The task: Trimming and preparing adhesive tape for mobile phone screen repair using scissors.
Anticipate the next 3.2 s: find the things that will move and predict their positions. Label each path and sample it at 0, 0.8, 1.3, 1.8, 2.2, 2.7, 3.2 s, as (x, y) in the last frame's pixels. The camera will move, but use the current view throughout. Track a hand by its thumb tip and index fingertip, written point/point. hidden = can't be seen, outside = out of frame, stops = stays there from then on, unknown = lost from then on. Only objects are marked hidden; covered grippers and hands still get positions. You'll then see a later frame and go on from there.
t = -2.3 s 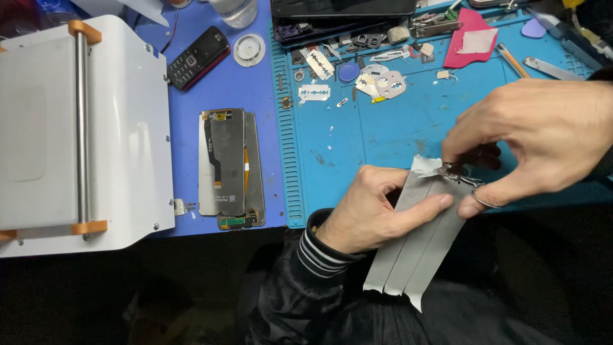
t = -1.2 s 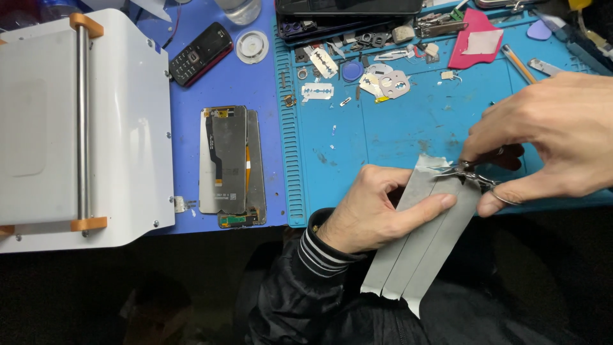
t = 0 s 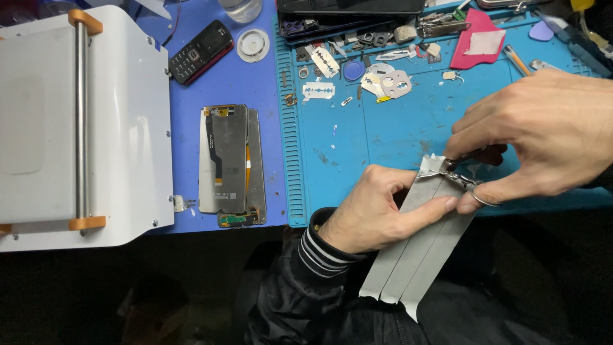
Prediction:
phone screen covered in grey tape strips: (420, 240) (420, 240) (439, 206) (453, 209) stops
small silver scissors: (458, 177) (462, 163) (502, 130) (454, 186) (455, 190) (507, 147) (507, 147)
left hand: (451, 202)/(434, 212) (456, 204)/(428, 215) (435, 162)/(435, 139) (457, 215)/(429, 155) (435, 188)/(437, 193) (400, 168)/(411, 144) (453, 191)/(470, 167)
right hand: (463, 208)/(455, 169) (474, 188)/(462, 164) (501, 165)/(503, 134) (455, 205)/(483, 182) (472, 178)/(483, 176) (523, 136)/(520, 96) (473, 172)/(475, 150)

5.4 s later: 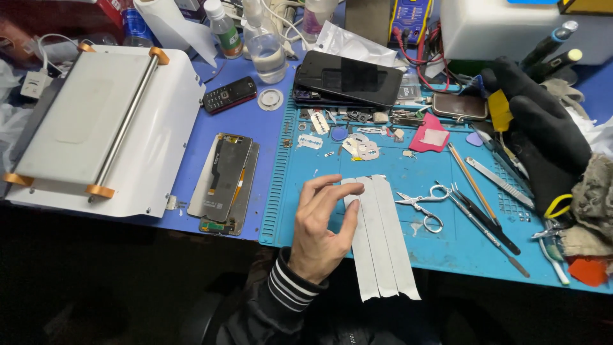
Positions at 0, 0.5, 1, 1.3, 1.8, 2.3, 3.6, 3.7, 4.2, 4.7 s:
phone screen covered in grey tape strips: (379, 238) (379, 238) (374, 238) (377, 242) (326, 227) (415, 251) (352, 225) stops
small silver scissors: (423, 204) (423, 204) (423, 204) (423, 204) (423, 204) (423, 204) (407, 201) (416, 190) (409, 194) (399, 196)
left hand: (354, 201)/(359, 190) (353, 203)/(359, 194) (354, 265)/(364, 268) (362, 275)/(359, 295) (365, 244)/(359, 245) (335, 224)/(346, 198) (347, 205)/(355, 173) (350, 206)/(357, 176) (353, 206)/(360, 176) (353, 203)/(360, 183)

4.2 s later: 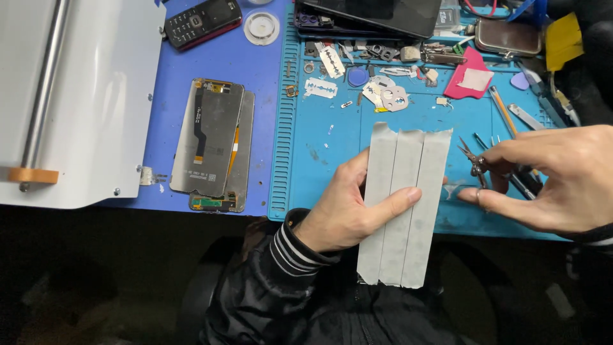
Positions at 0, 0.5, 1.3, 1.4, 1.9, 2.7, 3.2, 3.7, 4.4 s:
phone screen covered in grey tape strips: (401, 208) (402, 203) (405, 204) (404, 204) (402, 204) (402, 205) (405, 210) (404, 221) (403, 223)
small silver scissors: (477, 167) (465, 170) (460, 163) (458, 163) (454, 161) (454, 163) (462, 168) (473, 178) (478, 183)
left hand: (415, 191)/(420, 145) (417, 187)/(422, 156) (417, 192)/(417, 152) (418, 191)/(418, 148) (415, 190)/(415, 157) (415, 190)/(420, 161) (417, 202)/(420, 175) (419, 211)/(425, 187) (420, 214)/(423, 194)
right hand: (463, 196)/(480, 172) (450, 197)/(478, 181) (446, 184)/(477, 167) (447, 183)/(476, 167) (442, 180)/(475, 165) (443, 182)/(475, 175) (448, 194)/(477, 178) (463, 209)/(476, 178) (473, 216)/(483, 184)

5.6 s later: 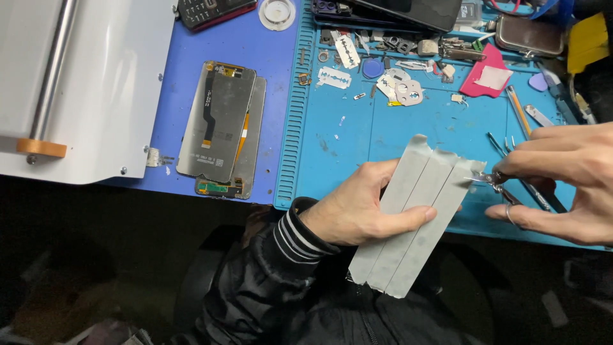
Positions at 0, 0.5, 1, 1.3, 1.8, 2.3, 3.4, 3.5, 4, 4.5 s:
small silver scissors: (498, 183) (504, 183) (500, 184) (496, 185) (503, 182) (494, 186) (476, 181) (478, 178) (470, 181) (466, 179)
left hand: (431, 213)/(429, 196) (435, 212)/(438, 193) (435, 215)/(437, 197) (435, 215)/(437, 198) (435, 216)/(431, 204) (433, 217)/(428, 205) (433, 219)/(426, 209) (433, 217)/(425, 207) (435, 220)/(424, 211) (433, 219)/(421, 210)
right hand: (489, 216)/(505, 185) (500, 219)/(503, 178) (495, 217)/(500, 178) (494, 215)/(494, 174) (505, 211)/(502, 177) (492, 217)/(496, 174) (472, 212)/(473, 172) (478, 212)/(476, 175) (465, 214)/(468, 181) (459, 213)/(488, 189)

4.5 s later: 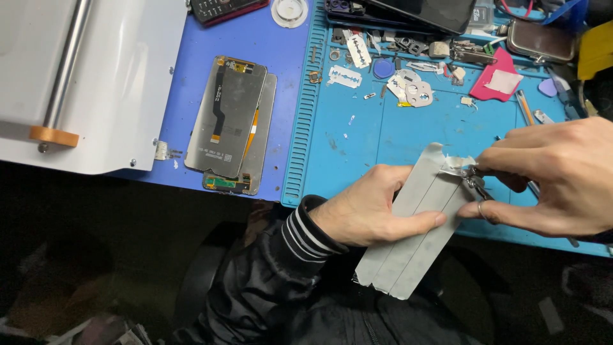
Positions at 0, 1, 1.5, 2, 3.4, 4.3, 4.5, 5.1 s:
small silver scissors: (474, 180) (474, 177) (472, 180) (479, 181) (506, 191) (482, 183) (483, 181) (504, 193)
left hand: (442, 218)/(430, 210) (441, 217)/(438, 206) (441, 220)/(427, 211) (443, 219)/(446, 206) (450, 223)/(452, 213) (450, 222)/(443, 215) (449, 223)/(445, 215) (447, 227)/(449, 206)
right hand: (466, 214)/(496, 190) (467, 208)/(478, 177) (466, 214)/(479, 182) (470, 219)/(483, 177) (497, 232)/(505, 193) (480, 218)/(486, 192) (479, 214)/(485, 191) (496, 234)/(514, 206)

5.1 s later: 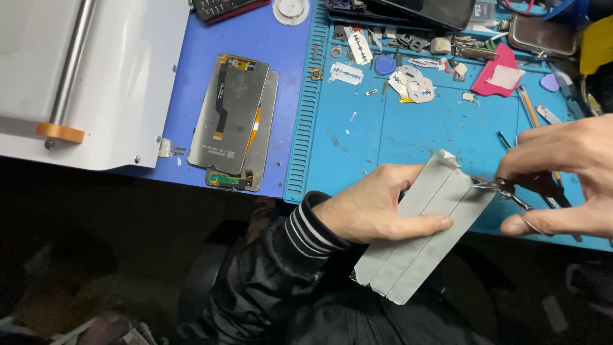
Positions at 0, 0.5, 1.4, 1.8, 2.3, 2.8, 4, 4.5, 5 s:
phone screen covered in grey tape strips: (422, 229) (425, 232) (422, 233) (419, 236) (419, 237) (420, 237) (421, 233) (425, 182) (442, 187)
small silver scissors: (506, 191) (484, 184) (483, 180) (484, 187) (481, 181) (485, 179) (520, 143) (504, 167) (469, 217)
left hand: (447, 223)/(450, 202) (454, 232)/(474, 141) (453, 223)/(444, 213) (450, 230)/(441, 222) (451, 229)/(448, 218) (451, 229)/(455, 216) (452, 220)/(447, 208) (420, 198)/(354, 108) (465, 226)/(468, 214)
right hand: (498, 231)/(516, 203) (487, 218)/(490, 196) (476, 214)/(492, 189) (483, 218)/(498, 198) (477, 213)/(486, 193) (479, 210)/(496, 194) (514, 175)/(513, 146) (495, 196)/(508, 170) (469, 237)/(473, 211)

